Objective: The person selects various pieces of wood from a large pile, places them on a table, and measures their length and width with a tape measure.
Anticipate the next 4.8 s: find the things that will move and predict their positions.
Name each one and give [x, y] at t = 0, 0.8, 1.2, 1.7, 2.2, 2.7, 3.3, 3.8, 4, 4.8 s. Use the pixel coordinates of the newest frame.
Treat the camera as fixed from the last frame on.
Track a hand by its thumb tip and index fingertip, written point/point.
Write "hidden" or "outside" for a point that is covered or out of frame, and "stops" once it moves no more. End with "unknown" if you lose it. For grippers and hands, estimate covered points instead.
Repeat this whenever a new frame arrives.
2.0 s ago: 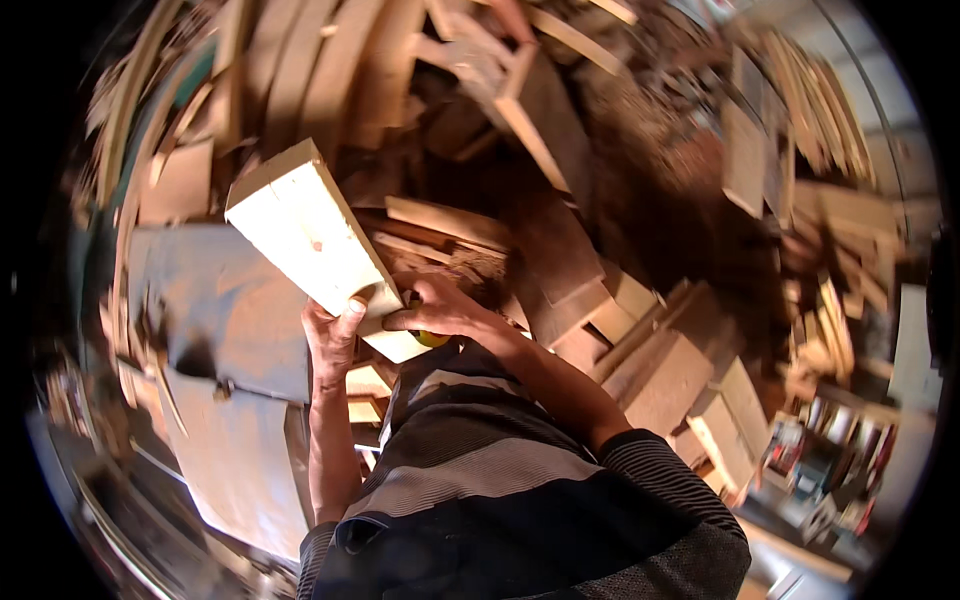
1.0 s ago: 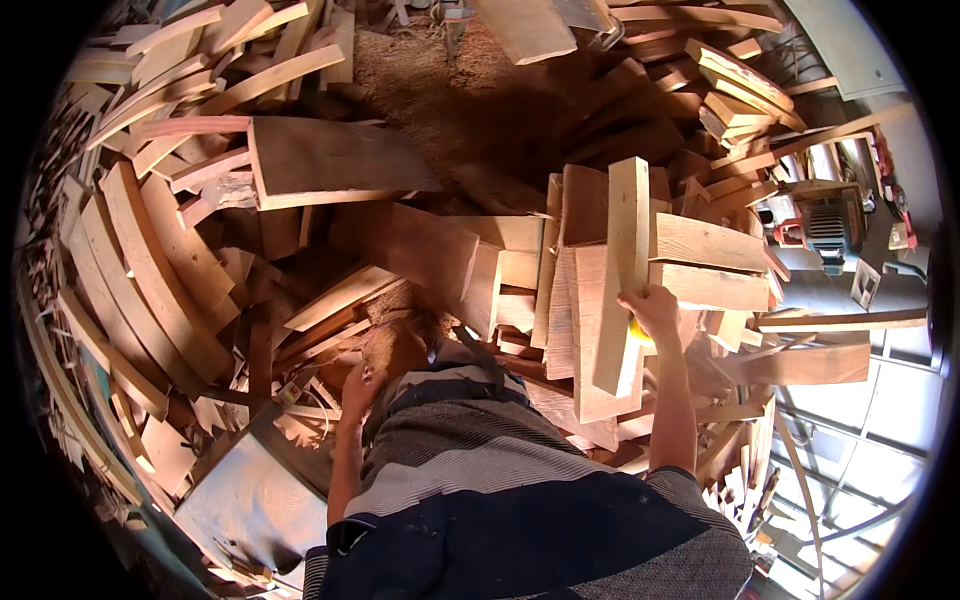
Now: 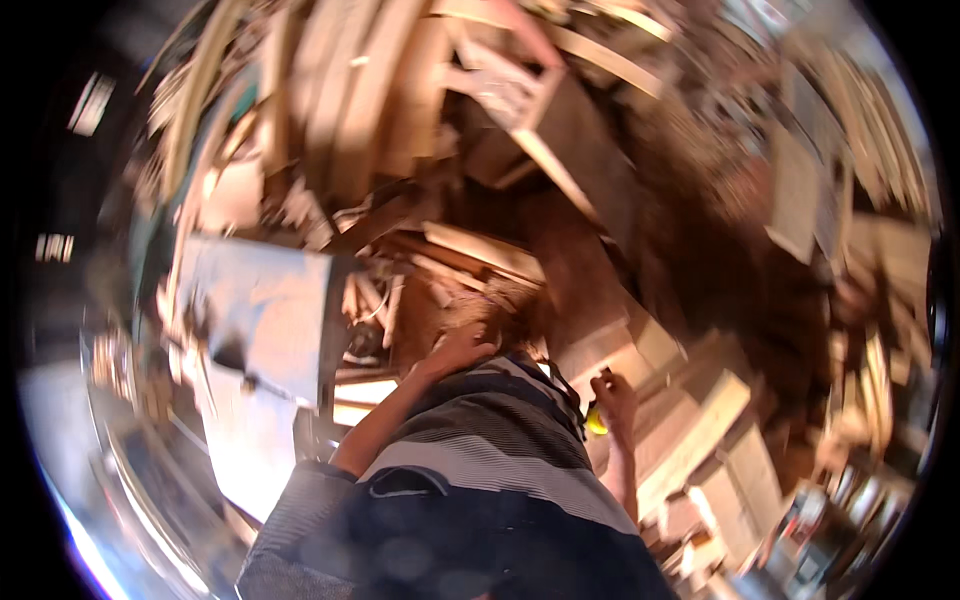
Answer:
left hand: [493, 347]/[482, 333] [465, 325]/[456, 319] [433, 291]/[431, 280] [372, 258]/[372, 246] [359, 266]/[355, 258] [362, 280]/[359, 262] [367, 282]/[365, 265] [365, 283]/[362, 266] [367, 277]/[363, 261] [368, 276]/[361, 264]
right hand: [597, 380]/[603, 378] [591, 360]/[604, 364] [487, 236]/[504, 241] [404, 195]/[423, 198] [535, 297]/[547, 305] [539, 332]/[547, 340] [526, 332]/[533, 338] [531, 351]/[536, 355] [534, 351]/[538, 356] [527, 347]/[527, 346]

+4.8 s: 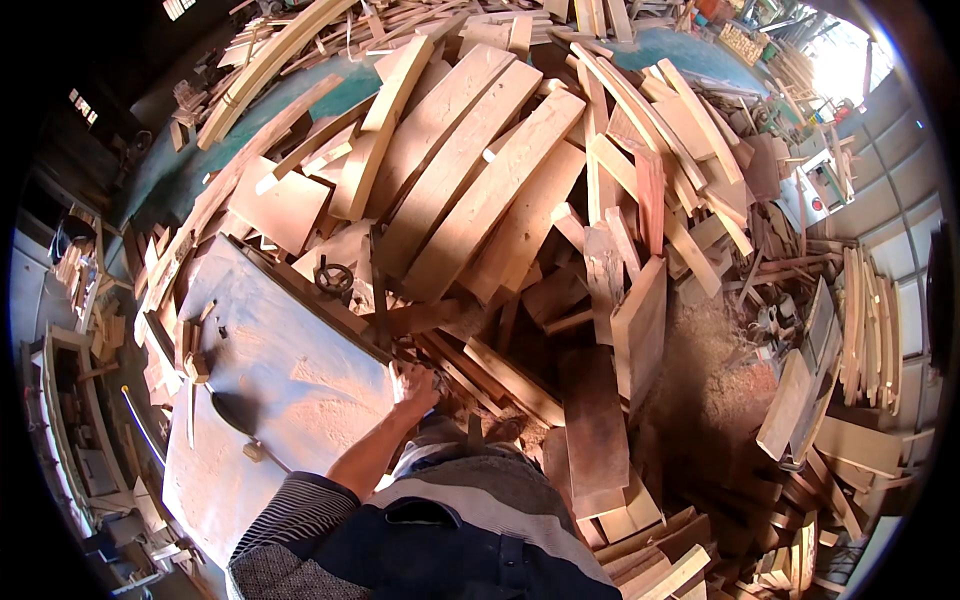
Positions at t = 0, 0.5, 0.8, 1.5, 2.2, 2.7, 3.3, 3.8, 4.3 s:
yellow tape measure: hidden [566, 476] [543, 462] [565, 514] [538, 526] [523, 533] [554, 507] [562, 512] [544, 519]
long thick wooden plank: [492, 192] [492, 192] [492, 192] [492, 192] [507, 185] [519, 200] [550, 291] [542, 302] [523, 300]
left hand: [432, 392]/[429, 377] [507, 418]/[504, 404] [543, 445]/[549, 444] [421, 245]/[420, 255] [459, 286]/[440, 251] [484, 310]/[463, 266] [542, 414]/[546, 388] [539, 435]/[546, 409] [523, 265]/[500, 263]
right hand: [540, 489]/[538, 487] [564, 442]/[564, 436] [546, 416]/[546, 402] [558, 487]/[549, 490] [539, 518]/[530, 522] [538, 506]/[528, 507] [559, 475]/[549, 465] [572, 478]/[549, 474] [564, 493]/[547, 488]

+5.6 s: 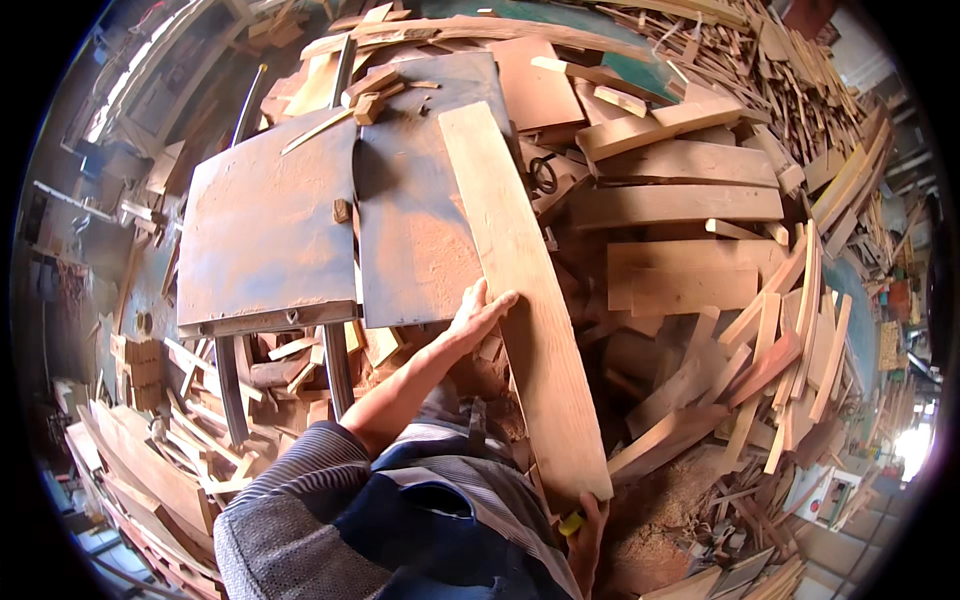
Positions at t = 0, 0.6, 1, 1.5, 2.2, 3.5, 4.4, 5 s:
yellow tape measure: [571, 523] [535, 470] [508, 484] [511, 530] [553, 446] [536, 459] [530, 458] [528, 458]
long thick wooden plank: [523, 292] [491, 241] stops
left hand: [512, 301]/[497, 287] [514, 421]/[517, 408] [506, 470]/[525, 465] [540, 406]/[545, 405] [520, 289]/[509, 250] [507, 272]/[496, 233] [513, 281]/[503, 242] [514, 282]/[505, 241]
right hand: [587, 493]/[591, 476] [547, 432]/[559, 419] [519, 443]/[537, 420] [526, 496]/[521, 486] [563, 415]/[557, 422] [549, 436]/[548, 436] stops

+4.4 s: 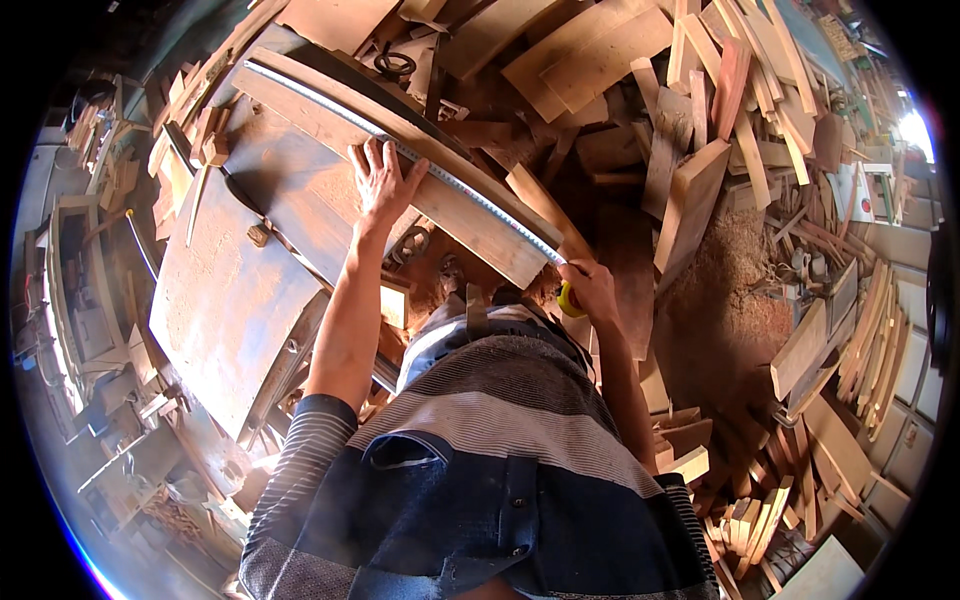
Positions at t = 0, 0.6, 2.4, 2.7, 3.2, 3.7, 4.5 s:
yellow tape measure: [570, 298] [569, 299] [595, 288] [593, 202] [565, 77] [542, 43] [439, 107]
left hand: [424, 162]/[390, 141] [426, 163]/[391, 139] [394, 107]/[374, 100] [376, 90]/[353, 84] [370, 102]/[348, 94] stops
right hand: [563, 267]/[566, 268] [563, 268]/[567, 270] [583, 254]/[573, 269] [595, 166]/[583, 171] [573, 58]/[568, 59] [549, 27]/[542, 28] [454, 91]/[443, 97]

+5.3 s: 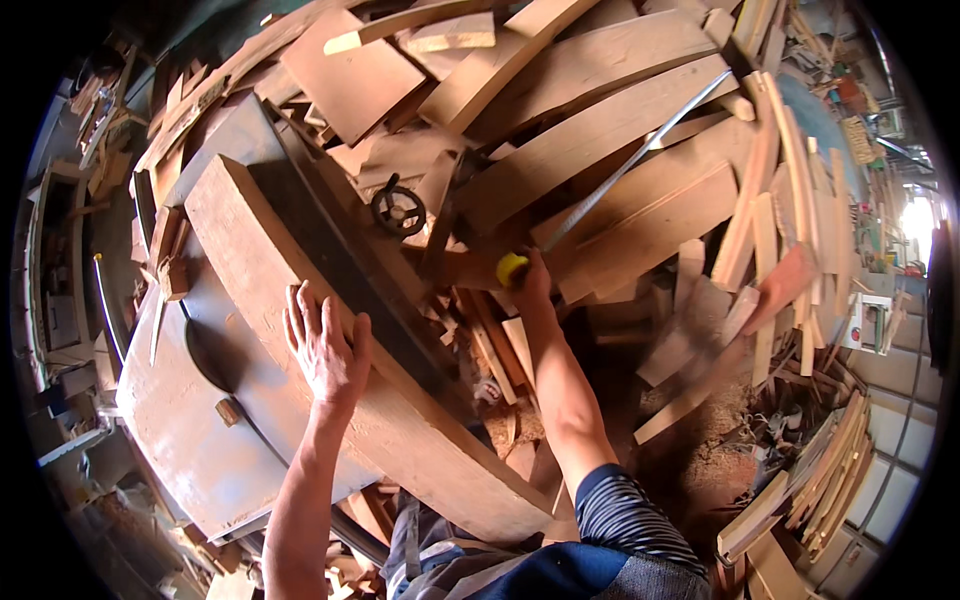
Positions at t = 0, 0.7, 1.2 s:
yellow tape measure: [513, 270] [642, 488] hidden
left hand: [360, 316]/[332, 295] [410, 350]/[384, 323] [485, 480]/[474, 452]
right hand: [536, 246]/[523, 248] [666, 468]/[655, 472] [556, 529]/[545, 530]

